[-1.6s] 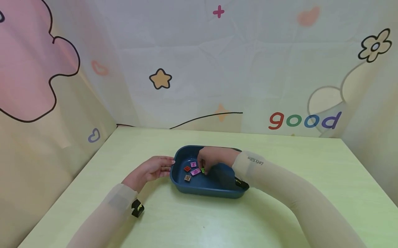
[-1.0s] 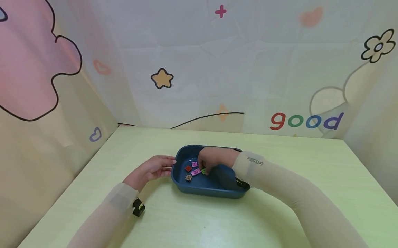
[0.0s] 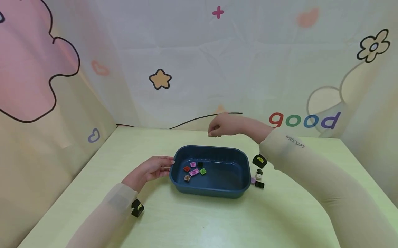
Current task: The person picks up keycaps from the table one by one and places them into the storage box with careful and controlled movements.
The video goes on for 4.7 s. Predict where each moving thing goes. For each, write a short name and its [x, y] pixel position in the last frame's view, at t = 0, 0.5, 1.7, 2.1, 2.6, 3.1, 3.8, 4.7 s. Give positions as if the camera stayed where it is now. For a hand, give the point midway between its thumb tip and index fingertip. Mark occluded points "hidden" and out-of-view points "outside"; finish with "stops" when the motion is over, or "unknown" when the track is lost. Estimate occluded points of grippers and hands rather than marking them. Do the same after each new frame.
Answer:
wide black keycap: [259, 185] [259, 185] [259, 185] [260, 184] [260, 184] [263, 178] [267, 154] [247, 132]
right hand: [211, 135] [243, 130] [263, 181] [260, 181] [261, 181] [263, 176] [267, 154] [249, 133]

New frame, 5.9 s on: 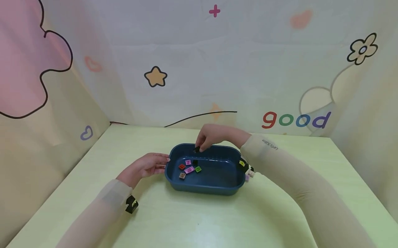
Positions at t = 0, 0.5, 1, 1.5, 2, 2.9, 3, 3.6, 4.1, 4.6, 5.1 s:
wide black keycap: [197, 149] [192, 163] [193, 174] stops
right hand: [201, 147] [196, 160] [196, 169] [196, 171] [197, 163] [230, 124] [235, 124] [252, 140] [253, 164] [251, 166] [250, 167]

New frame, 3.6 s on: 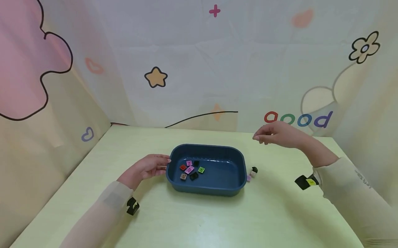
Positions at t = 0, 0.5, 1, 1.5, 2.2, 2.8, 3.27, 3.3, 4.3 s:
small black keycap: [254, 169] [254, 169] [254, 169] [254, 169] [258, 163] [254, 144] [242, 135] [241, 135] [215, 146]
right hand: [253, 140] [254, 164] [253, 166] [251, 167] [254, 163] [250, 145] [240, 137] [239, 137] [216, 145]

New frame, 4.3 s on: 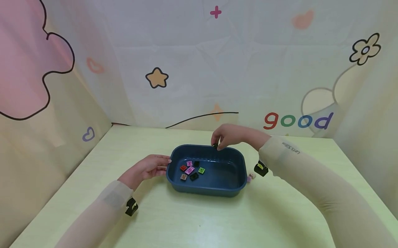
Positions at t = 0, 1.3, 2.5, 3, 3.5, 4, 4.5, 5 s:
small black keycap: [216, 146] [206, 158] [206, 164] stops
right hand: [217, 146] [207, 158] [207, 162] [207, 164] [209, 156] [213, 147] [219, 142] [232, 142]

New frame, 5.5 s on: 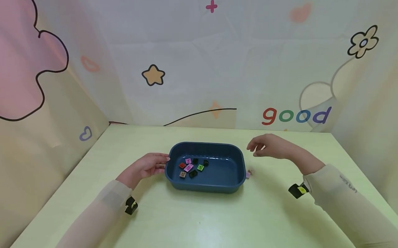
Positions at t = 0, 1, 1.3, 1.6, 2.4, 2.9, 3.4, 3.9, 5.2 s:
cream white keycap: [251, 172] [251, 172] [251, 171] [254, 167] [255, 143] [245, 135] [225, 137] [211, 145] [197, 169]
right hand: [249, 152] [249, 169] [249, 169] [251, 164] [251, 144] [242, 137] [224, 138] [212, 144] [200, 167]

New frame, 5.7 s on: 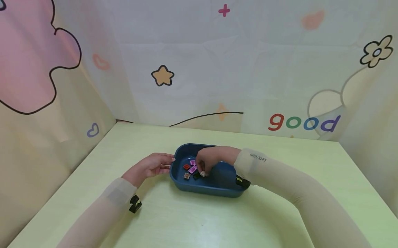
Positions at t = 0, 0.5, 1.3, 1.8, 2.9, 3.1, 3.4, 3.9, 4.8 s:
right hand: [205, 171] [204, 172] [203, 172] [208, 157] [246, 148] [251, 152] [256, 161] [253, 175] [249, 176]

